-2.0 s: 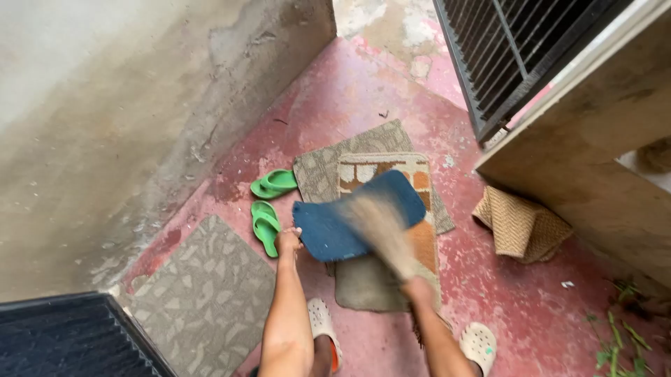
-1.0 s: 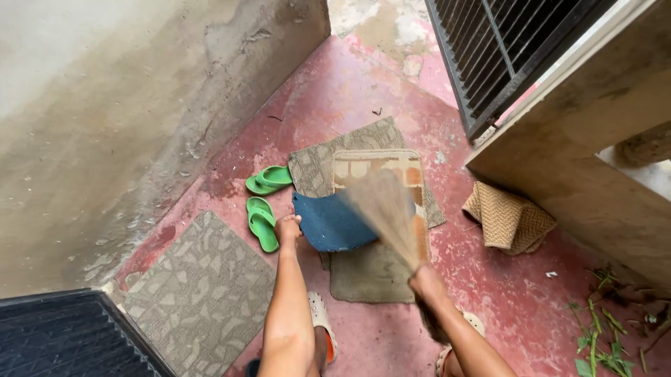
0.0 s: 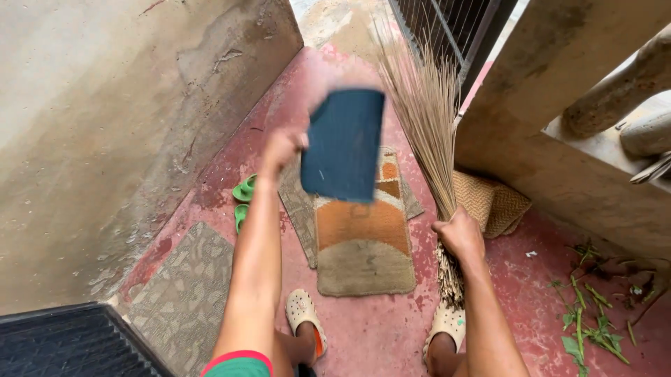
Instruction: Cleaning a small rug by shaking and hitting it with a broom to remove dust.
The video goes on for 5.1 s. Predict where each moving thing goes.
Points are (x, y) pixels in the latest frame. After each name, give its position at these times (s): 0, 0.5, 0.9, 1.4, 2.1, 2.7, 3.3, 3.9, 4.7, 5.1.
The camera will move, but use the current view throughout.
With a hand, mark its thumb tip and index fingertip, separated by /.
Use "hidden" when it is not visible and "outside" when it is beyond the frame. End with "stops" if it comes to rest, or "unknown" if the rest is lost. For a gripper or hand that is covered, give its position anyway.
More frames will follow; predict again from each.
small blue mat: (344, 145) (344, 146) (285, 94) (350, 167) (349, 78) (344, 156) (300, 130) (275, 136) (269, 147) (296, 146)
straw hand broom: (439, 173) (444, 168) (448, 169) (452, 168) (452, 171) (437, 175) (342, 213) (341, 227) (368, 219) (383, 205)
left hand: (304, 144)/(301, 148) (310, 124)/(310, 125) (262, 68)/(259, 80) (336, 171)/(332, 174) (329, 99)/(304, 101) (314, 148)/(311, 153) (293, 113)/(293, 116) (255, 103)/(257, 109) (261, 103)/(260, 109) (264, 120)/(261, 121)
right hand: (436, 226)/(462, 213) (444, 227)/(462, 219) (449, 230)/(475, 215) (452, 230)/(467, 224) (452, 231)/(476, 222) (443, 234)/(464, 222) (375, 255)/(376, 250) (368, 263)/(370, 261) (394, 263)/(395, 264) (390, 253)/(398, 254)

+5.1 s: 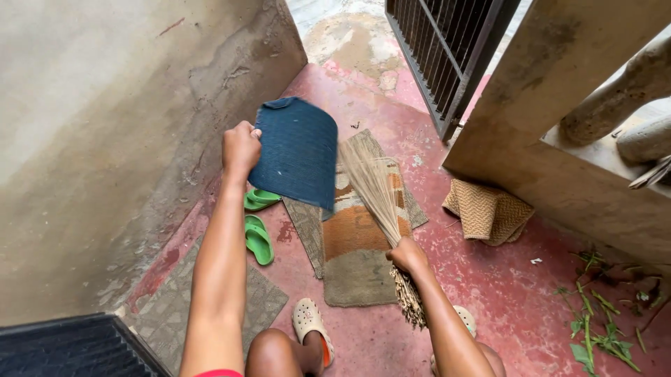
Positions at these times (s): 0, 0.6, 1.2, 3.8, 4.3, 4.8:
small blue mat: (297, 153) (304, 200) (289, 194) hidden hidden hidden
straw hand broom: (383, 209) (389, 211) (380, 206) (368, 222) (368, 222) (368, 231)
left hand: (266, 129)/(263, 130) (289, 174)/(282, 166) (272, 168)/(274, 173) (380, 176)/(379, 162) (349, 261)/(345, 263) (358, 272)/(349, 270)
right hand: (392, 257)/(399, 258) (396, 256)/(405, 259) (375, 246)/(393, 226) (666, 63)/(638, 68) (404, 243)/(399, 244) (368, 263)/(384, 256)

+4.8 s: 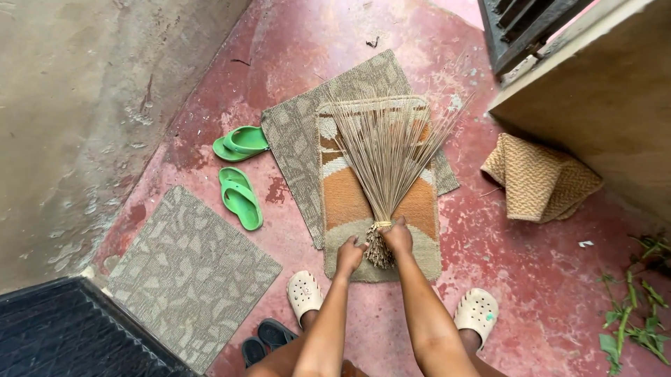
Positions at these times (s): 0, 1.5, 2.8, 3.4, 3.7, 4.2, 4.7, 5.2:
straw hand broom: (384, 186) (361, 190) (345, 186) (346, 203) (395, 195) (413, 210) (402, 226) (534, 176)
orange and beige patterned rug: (377, 188) (377, 188) (377, 188) (377, 188) (377, 188) (384, 205) (385, 202) (394, 214)
left hand: (368, 242)/(356, 235) (388, 224)/(392, 226) (383, 217)/(380, 211) (383, 227)/(380, 220) (397, 246)/(392, 230) (355, 274)/(325, 265) (349, 265)/(347, 262) (322, 208)/(325, 193)
right hand: (379, 227)/(399, 219) (411, 246)/(399, 242) (393, 257)/(394, 233) (440, 257)/(425, 236) (410, 229)/(416, 210) (424, 254)/(435, 240) (413, 273)/(418, 270) (495, 252)/(530, 211)

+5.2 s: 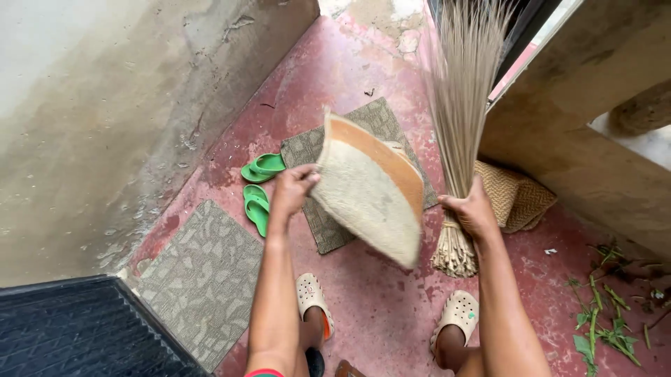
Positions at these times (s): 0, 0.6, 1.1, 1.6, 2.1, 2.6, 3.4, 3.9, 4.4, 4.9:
straw hand broom: (458, 147) (409, 189) (427, 179) (438, 170) (397, 173) (371, 212) (462, 167) (450, 166) (427, 175) (416, 182)
orange and beige patterned rug: (372, 188) (342, 186) (348, 190) (343, 180) (340, 171) (340, 171) (357, 174) (350, 180) (349, 190) (342, 190)
left hand: (318, 174)/(321, 167) (298, 189)/(295, 186) (301, 186)/(299, 183) (295, 182)/(295, 177) (299, 176)/(299, 172) (296, 176)/(298, 171) (307, 184)/(307, 180) (308, 183)/(305, 180) (303, 188)/(305, 186) (300, 185)/(301, 184)
right hand: (437, 198)/(460, 173) (397, 234)/(413, 227) (413, 230)/(426, 227) (414, 222)/(431, 212) (400, 237)/(408, 223) (407, 233)/(414, 222) (441, 213)/(455, 206) (419, 211)/(449, 191) (414, 223)/(428, 211) (407, 222)/(421, 219)

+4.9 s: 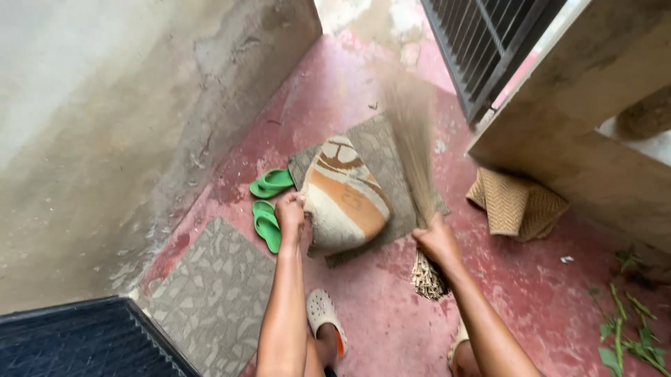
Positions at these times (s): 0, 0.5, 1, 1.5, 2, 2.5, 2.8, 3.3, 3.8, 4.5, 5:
straw hand broom: (419, 183) (419, 188) (425, 194) (482, 162) (477, 159) (406, 206) (489, 163) (395, 207) (388, 228) (413, 187) (411, 191)
orange and beige patterned rug: (345, 196) (342, 196) (337, 199) (341, 132) (355, 171) (335, 161) (337, 165) (326, 175) (337, 204) (330, 199) (341, 191)
left hand: (303, 192)/(304, 191) (300, 187)/(300, 185) (294, 179)/(298, 178) (313, 136)/(317, 136) (325, 178)/(322, 178) (301, 168)/(304, 166) (281, 150)/(282, 147) (297, 182)/(299, 179) (314, 187)/(315, 185) (301, 198)/(303, 197) (301, 155)/(305, 153)
right hand: (413, 224)/(426, 220) (416, 231)/(426, 224) (437, 234)/(445, 232) (469, 219)/(488, 216) (463, 216)/(488, 210) (423, 245)/(425, 245) (494, 225)/(504, 216) (417, 248)/(422, 244) (409, 255)/(411, 246) (417, 235)/(420, 231) (417, 235)/(418, 235)

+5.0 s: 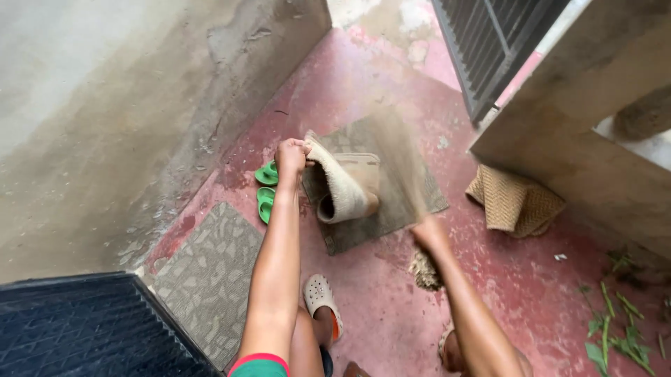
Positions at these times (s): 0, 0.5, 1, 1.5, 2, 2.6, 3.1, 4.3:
straw hand broom: (411, 188) (401, 202) (378, 217) (387, 222) (456, 176) (424, 184) (399, 183) (504, 139)
orange and beige patterned rug: (344, 186) (329, 173) (324, 163) (339, 157) (360, 125) (365, 186) (360, 186) (375, 167)
left hand: (308, 150)/(312, 148) (307, 120)/(309, 119) (307, 109)/(310, 105) (323, 95)/(325, 93) (317, 94)/(324, 88) (376, 216)/(380, 217) (397, 223)/(403, 221) (325, 151)/(326, 150)
right hand: (415, 232)/(417, 232) (412, 243)/(413, 244) (397, 253)/(399, 248) (402, 232)/(404, 232) (446, 221)/(450, 222) (412, 229)/(421, 224) (409, 235)/(421, 222) (479, 208)/(504, 196)

